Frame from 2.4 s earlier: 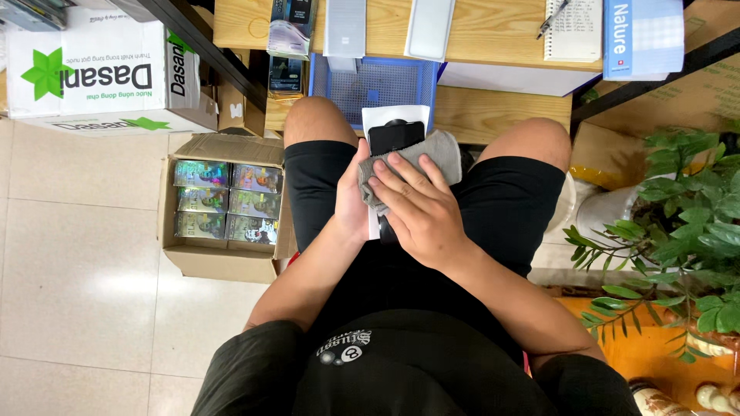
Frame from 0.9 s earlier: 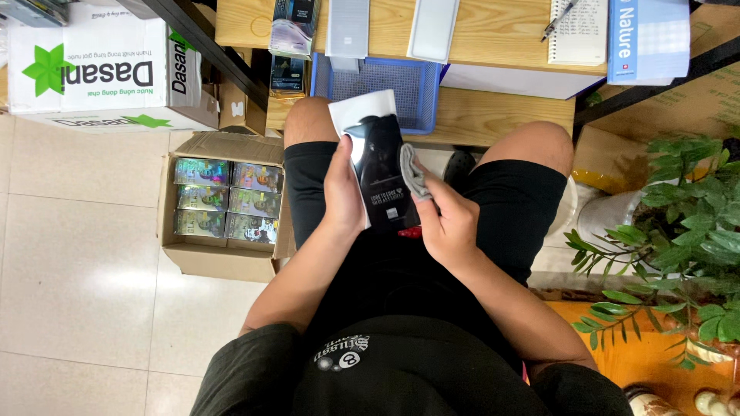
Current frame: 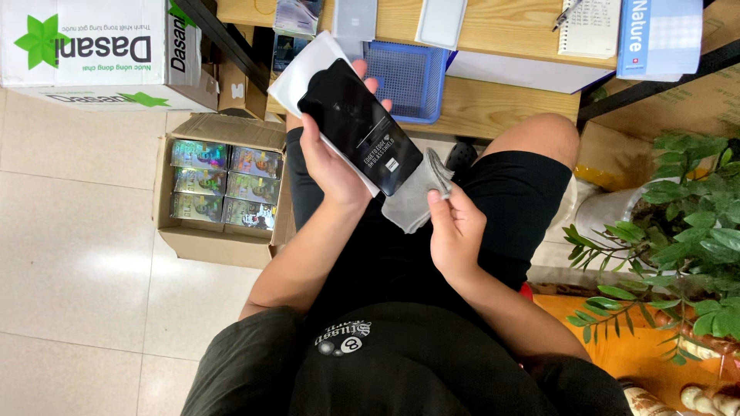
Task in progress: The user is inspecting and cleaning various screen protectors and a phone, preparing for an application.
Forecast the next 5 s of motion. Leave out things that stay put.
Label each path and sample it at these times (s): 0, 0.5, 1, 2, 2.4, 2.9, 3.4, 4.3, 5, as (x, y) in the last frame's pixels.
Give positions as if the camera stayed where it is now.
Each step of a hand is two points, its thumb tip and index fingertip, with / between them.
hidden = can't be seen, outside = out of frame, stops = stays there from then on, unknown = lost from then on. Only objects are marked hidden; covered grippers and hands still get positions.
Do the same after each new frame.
black glass screen protector: (360, 126) (363, 138) (414, 200) (388, 159) (409, 206) (411, 209) (397, 158) (405, 197) (388, 146)
white paper sleeve: (312, 87) (304, 98) (402, 129) (372, 98) (410, 130) (418, 136) (387, 102) (411, 118) (365, 84)
gray cleaning cloth: (416, 194) (421, 194) (410, 159) (426, 232) (434, 160) (442, 167) (413, 209) (433, 167) (387, 226)
left hand: (306, 115)/(345, 66) (308, 134)/(337, 88) (390, 149)/(429, 145) (359, 123)/(400, 102) (400, 161)/(420, 145) (404, 163)/(423, 158) (368, 122)/(417, 120) (399, 148)/(411, 122) (354, 113)/(403, 95)
right hand: (434, 193)/(427, 181) (439, 189)/(436, 174) (415, 167)/(407, 144) (440, 226)/(432, 211) (425, 178)/(411, 163) (418, 183)/(411, 168) (389, 238)/(375, 227) (426, 154)/(443, 145) (388, 218)/(392, 208)

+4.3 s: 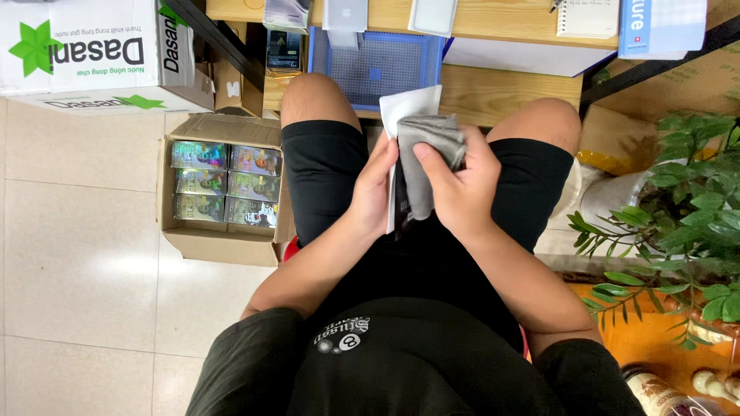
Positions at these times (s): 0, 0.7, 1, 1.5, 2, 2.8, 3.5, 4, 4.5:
black glass screen protector: (402, 191) (381, 140) (359, 139) (386, 148) (433, 119) (383, 140) (400, 148) (407, 159) (411, 166)
white paper sleeve: (405, 110) (355, 77) (328, 64) (366, 70) (369, 119) (411, 126) (383, 182) (391, 174) (388, 143)
gray cleaning cloth: (428, 159) (383, 221) (421, 223) (421, 247) (448, 210) (445, 215) (449, 158) (436, 139) (443, 147)
left hand: (393, 141)/(406, 114) (344, 107)/(394, 87) (307, 103)/(379, 71) (336, 108)/(415, 84) (341, 100)/(373, 87) (353, 120)/(403, 107) (379, 138)/(391, 115) (390, 144)/(404, 119) (390, 153)/(409, 128)
right hand: (420, 146)/(437, 137) (384, 213)/(387, 203) (414, 222)/(423, 215) (432, 209)/(408, 208) (456, 183)/(455, 184) (440, 205)/(447, 162) (461, 129)/(479, 119) (431, 114)/(458, 110) (437, 120)/(464, 119)

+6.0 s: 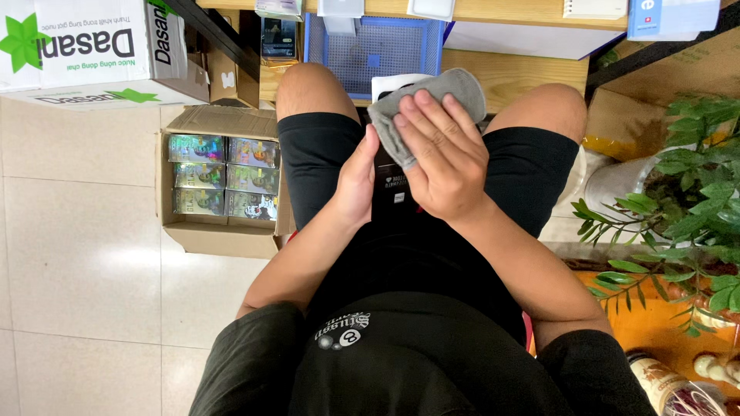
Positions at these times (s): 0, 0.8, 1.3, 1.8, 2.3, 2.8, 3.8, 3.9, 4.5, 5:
black glass screen protector: (394, 168) (411, 117) (388, 132) (376, 119) (374, 119) (367, 122) (393, 135) (389, 141) (405, 155) (379, 131)
white paper sleeve: (391, 86) (406, 87) (378, 66) (356, 52) (355, 50) (350, 40) (387, 108) (384, 104) (397, 106) (362, 58)
gray cleaning cloth: (425, 112) (424, 146) (416, 211) (380, 201) (376, 200) (409, 195) (415, 124) (411, 118) (434, 108) (407, 166)
left hand: (372, 128)/(410, 118) (365, 132)/(429, 135) (350, 109)/(416, 109) (335, 103)/(407, 101) (328, 100)/(404, 89) (319, 98)/(401, 75) (384, 138)/(392, 95) (381, 138)/(389, 99) (384, 142)/(400, 96) (348, 118)/(372, 77)
right hand: (399, 144)/(395, 118) (395, 183)/(383, 156) (430, 182)/(425, 168) (376, 189)/(386, 186) (391, 187)/(382, 190) (402, 178)/(420, 175) (410, 98)/(426, 95) (410, 94)/(426, 91) (437, 78)/(449, 78) (406, 147)/(418, 146)

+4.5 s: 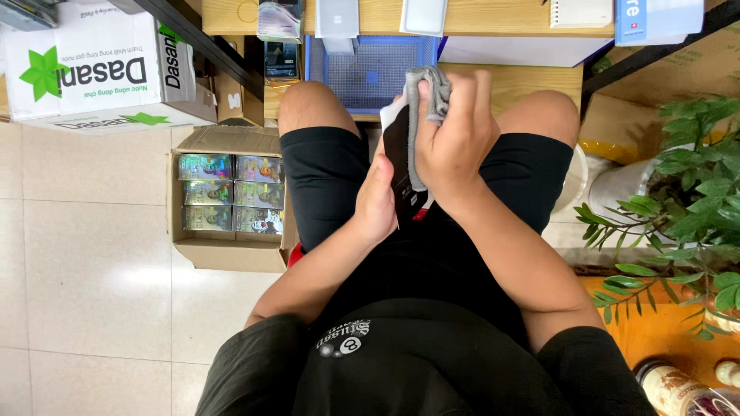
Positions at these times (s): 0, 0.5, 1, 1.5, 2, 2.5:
black glass screen protector: (400, 162) (375, 140) (365, 150) (397, 163) (393, 150) (427, 140)
white paper sleeve: (391, 116) (355, 73) (366, 78) (415, 106) (381, 98) (389, 139)
gray cleaning cloth: (424, 116) (403, 172) (458, 149) (442, 169) hidden hidden
left hand: (379, 150)/(394, 106) (344, 129)/(366, 90) (321, 123)/(387, 106) (364, 139)/(425, 132) (374, 141)/(380, 108) (390, 144)/(400, 115)
right hand: (425, 88)/(437, 87) (401, 155)/(413, 153) (469, 114)/(470, 119) (442, 109)/(436, 107) (389, 192)/(422, 128) (443, 166)/(437, 128)

